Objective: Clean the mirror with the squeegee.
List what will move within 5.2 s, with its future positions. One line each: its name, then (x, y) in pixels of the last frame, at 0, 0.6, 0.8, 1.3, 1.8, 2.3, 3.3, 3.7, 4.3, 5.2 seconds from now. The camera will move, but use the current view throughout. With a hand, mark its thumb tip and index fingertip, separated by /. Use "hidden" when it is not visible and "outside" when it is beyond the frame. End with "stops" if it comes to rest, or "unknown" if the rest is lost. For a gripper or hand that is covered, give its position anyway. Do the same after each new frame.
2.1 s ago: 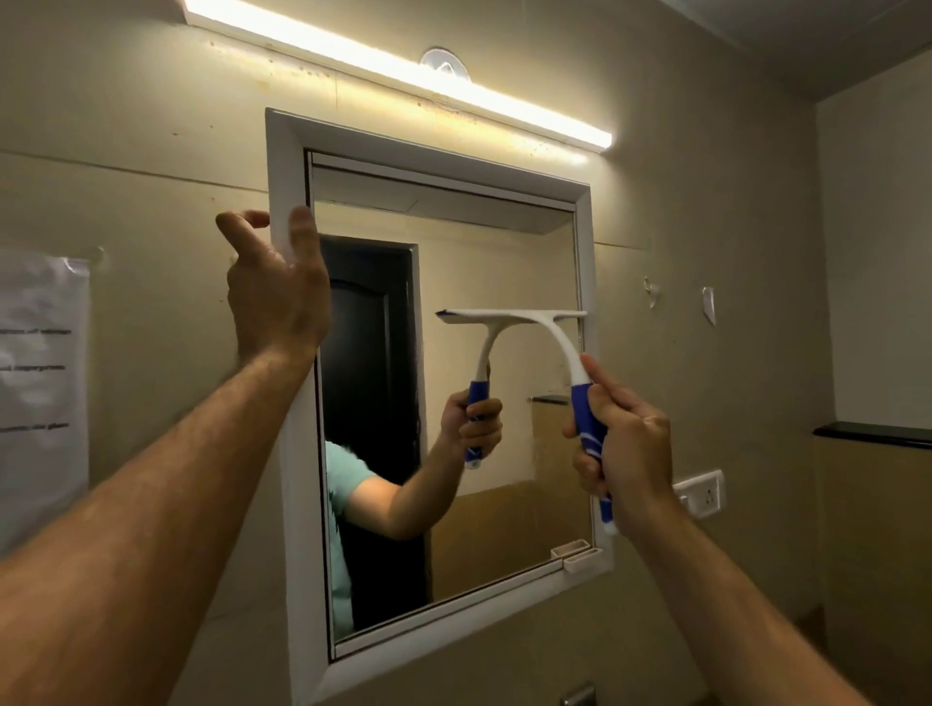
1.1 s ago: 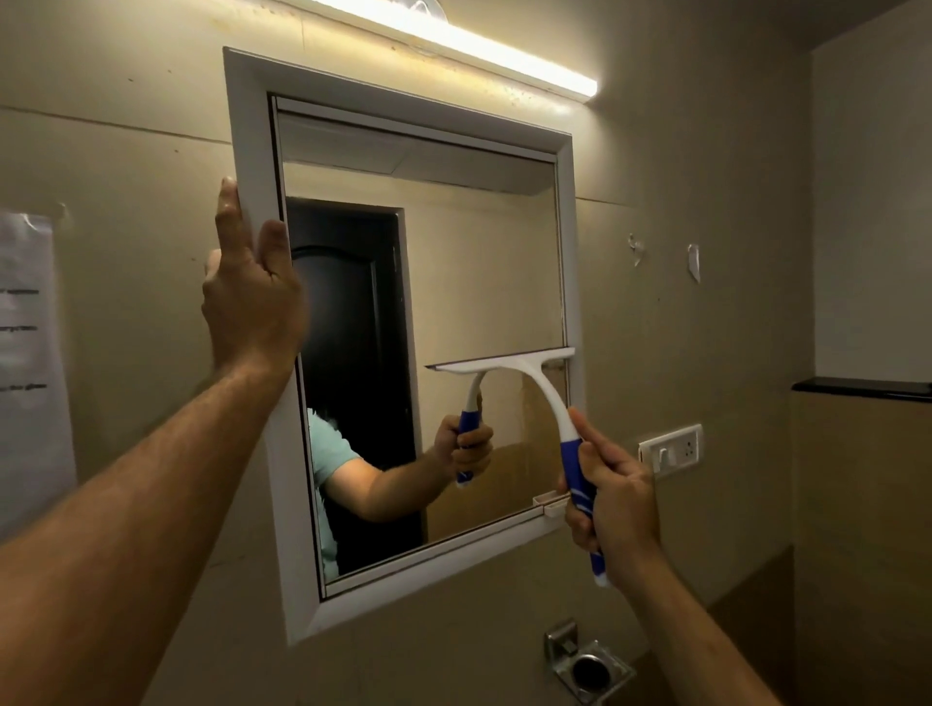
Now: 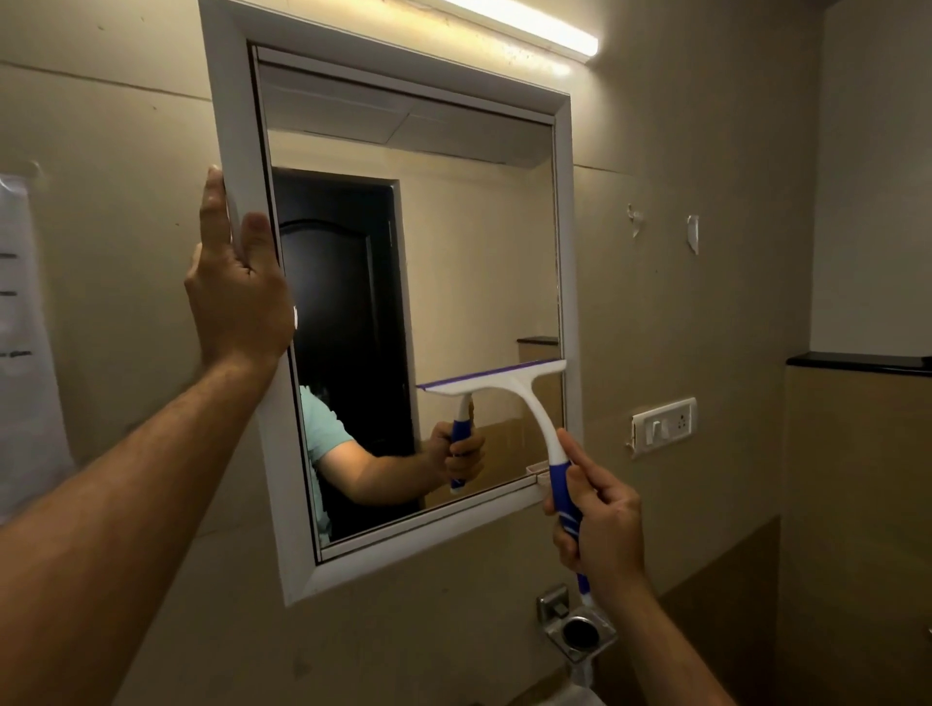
white and blue squeegee: (552, 444) (554, 441) (554, 414) (550, 423) (557, 445) (565, 490) (572, 536) (571, 543) (570, 517) (549, 318)
left hand: (251, 213)/(206, 167) (253, 224)/(208, 181) (254, 242)/(209, 196) (259, 287)/(215, 245) (262, 341)/(222, 299) (268, 378)/(228, 339) (269, 406)/(233, 364) (268, 405)/(231, 365) (266, 410)/(233, 367) (259, 216)/(222, 204)
right hand: (575, 463)/(558, 430) (573, 458)/(558, 426) (571, 437)/(559, 401) (567, 444)/(558, 408) (574, 465)/(562, 432) (582, 511)/(570, 476) (596, 554)/(578, 522) (592, 559)/(577, 528) (595, 530)/(578, 499) (575, 330)/(559, 301)

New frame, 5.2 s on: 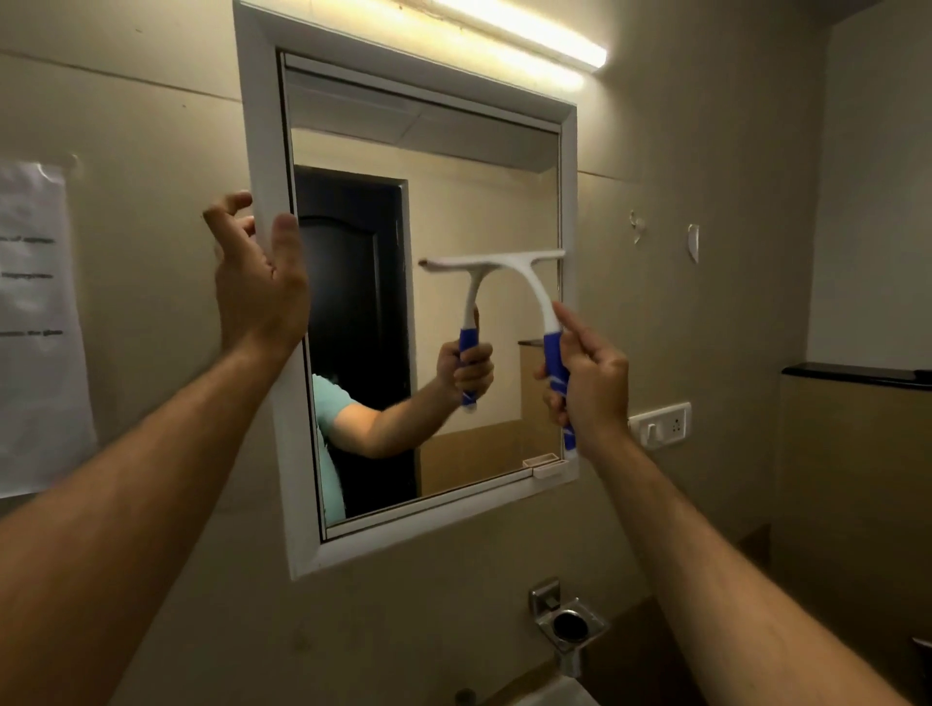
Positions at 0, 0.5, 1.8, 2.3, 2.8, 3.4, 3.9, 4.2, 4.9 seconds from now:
white and blue squeegee: (549, 317) (554, 214) (554, 362) (550, 411) (556, 491) (551, 486) (551, 515) (521, 543) (453, 502)
left hand: (281, 213)/(246, 200) (287, 182)/(246, 160) (271, 257)/(240, 212) (266, 292)/(243, 261) (272, 331)/(254, 301) (273, 382)/(251, 348) (277, 416)/(250, 380) (275, 423)/(250, 385) (280, 427)/(255, 387)
right hand: (573, 330)/(559, 302) (584, 226)/(565, 197) (575, 368)/(541, 400) (571, 417)/(538, 448) (575, 500)/(544, 530) (570, 496)/(540, 525) (572, 524)/(542, 556) (542, 552)/(515, 580) (469, 513)/(441, 539)

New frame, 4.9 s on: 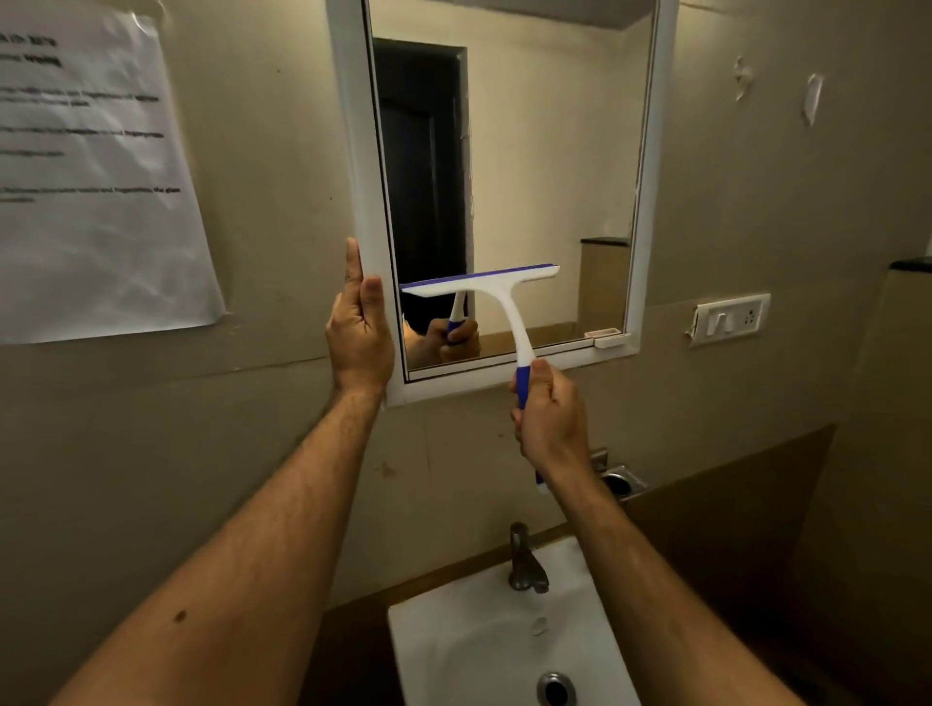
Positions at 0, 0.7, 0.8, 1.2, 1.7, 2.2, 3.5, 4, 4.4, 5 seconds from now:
white and blue squeegee: (523, 349) (516, 393) (519, 407) (521, 404) (524, 411) (547, 412) (626, 190) (621, 153) (627, 43) (525, 43)
left hand: (369, 278)/(345, 241) (372, 279)/(347, 241) (375, 274)/(347, 234) (379, 282)/(347, 243) (375, 282)/(344, 249) (372, 285)/(343, 248) (361, 100)/(324, 66) (335, 21)/outside (543, 125)/(555, 142) (333, 22)/outside
right hand: (537, 358)/(511, 380) (528, 403)/(506, 423) (531, 417)/(511, 438) (532, 413)/(515, 437) (535, 423)/(517, 444) (561, 420)/(536, 442) (650, 192)/(610, 228) (645, 153)/(609, 190) (649, 40)/(606, 92) (535, 51)/(507, 90)

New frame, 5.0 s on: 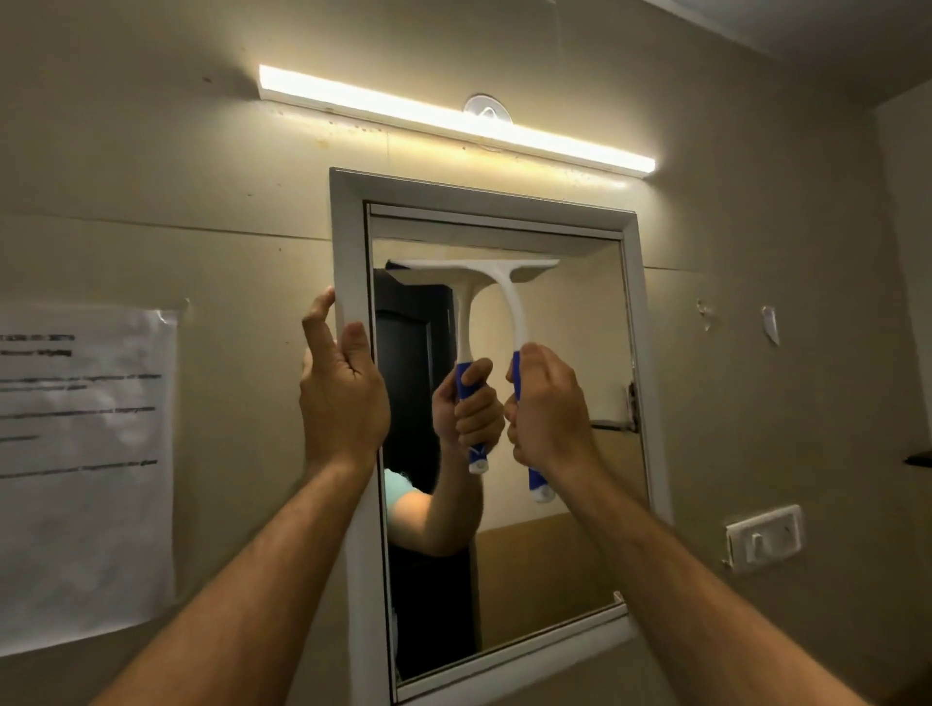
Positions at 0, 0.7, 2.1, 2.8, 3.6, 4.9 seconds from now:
white and blue squeegee: (520, 335) (500, 333) (522, 545) (538, 697) outside outside
left hand: (339, 323)/(315, 291) (354, 325)/(328, 290) (346, 374)/(328, 334) (346, 440)/(328, 401) (343, 494)/(329, 453) (352, 532)/(331, 489)
right hand: (530, 340)/(506, 373) (509, 340)/(478, 370) (522, 561)/(501, 605) outside outside outside

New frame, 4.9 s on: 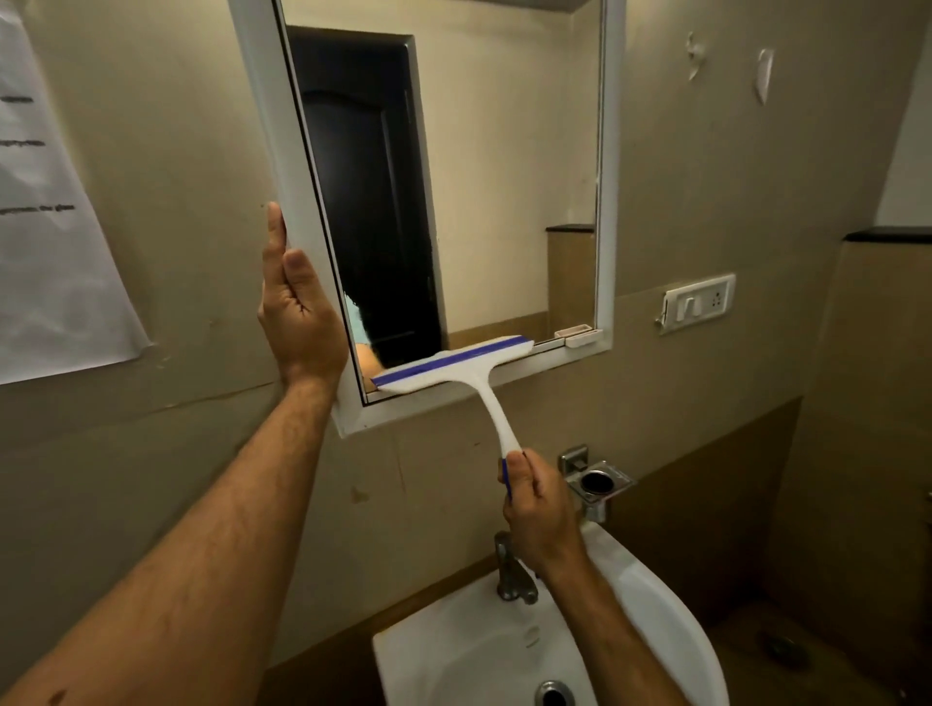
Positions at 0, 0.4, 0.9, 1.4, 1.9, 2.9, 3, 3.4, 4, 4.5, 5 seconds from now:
white and blue squeegee: (505, 437) (538, 386) (600, 291) (593, 181) (577, 13) (589, 50) (583, 42) (605, 141) (602, 230) (589, 294) (477, 314)
left hand: (300, 261)/(271, 224) (295, 257)/(268, 217) (274, 131)/(242, 94) (315, 30)/(293, 5) (411, 98)/(438, 133) (503, 119)/(515, 146) (499, 114)/(510, 145) (176, 8)/outside (282, 176)/(247, 109) (281, 185)/(246, 127) (280, 199)/(252, 139)
right hand: (510, 449)/(500, 483) (543, 397)/(525, 423) (610, 297)/(587, 331) (606, 189)/(584, 225) (587, 14)/(559, 75) (597, 48)/(568, 109) (594, 36)/(566, 105) (616, 143)/(587, 196) (613, 233)/(587, 276) (596, 301)/(572, 334) (480, 323)/(462, 354)

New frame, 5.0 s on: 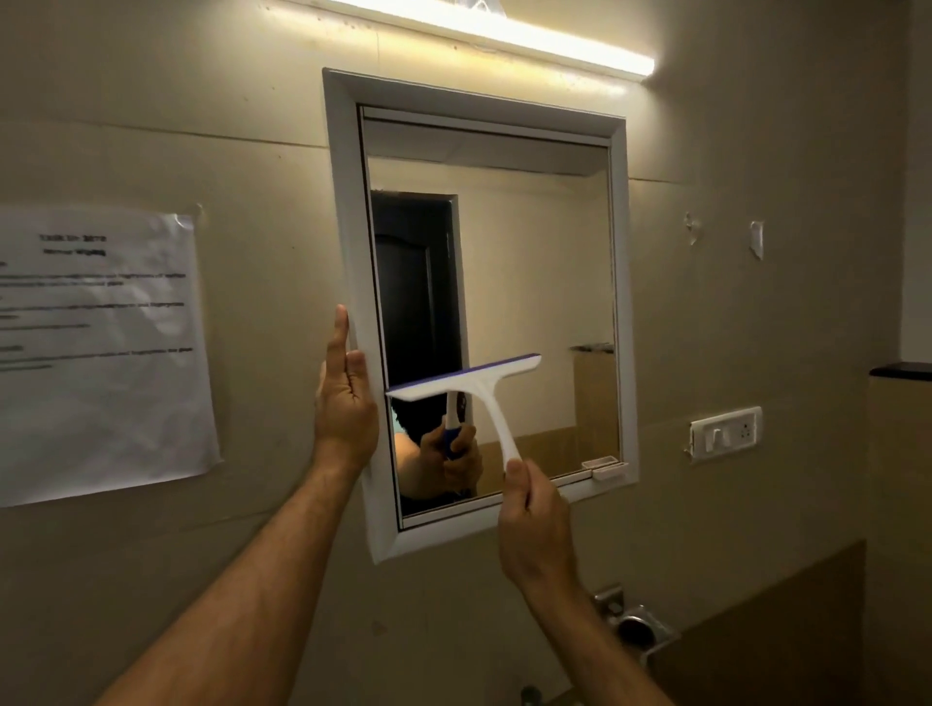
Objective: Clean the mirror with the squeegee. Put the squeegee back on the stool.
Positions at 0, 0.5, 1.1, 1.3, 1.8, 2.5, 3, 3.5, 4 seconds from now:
white and blue squeegee: (510, 451) (506, 482) outside outside outside outside outside outside outside
left hand: (354, 351)/(339, 307) (357, 361)/(342, 317) (228, 697)/(225, 626) outside unknown
right hand: (513, 461)/(495, 488) (509, 495)/(490, 518) outside outside outside outside outside outside outside

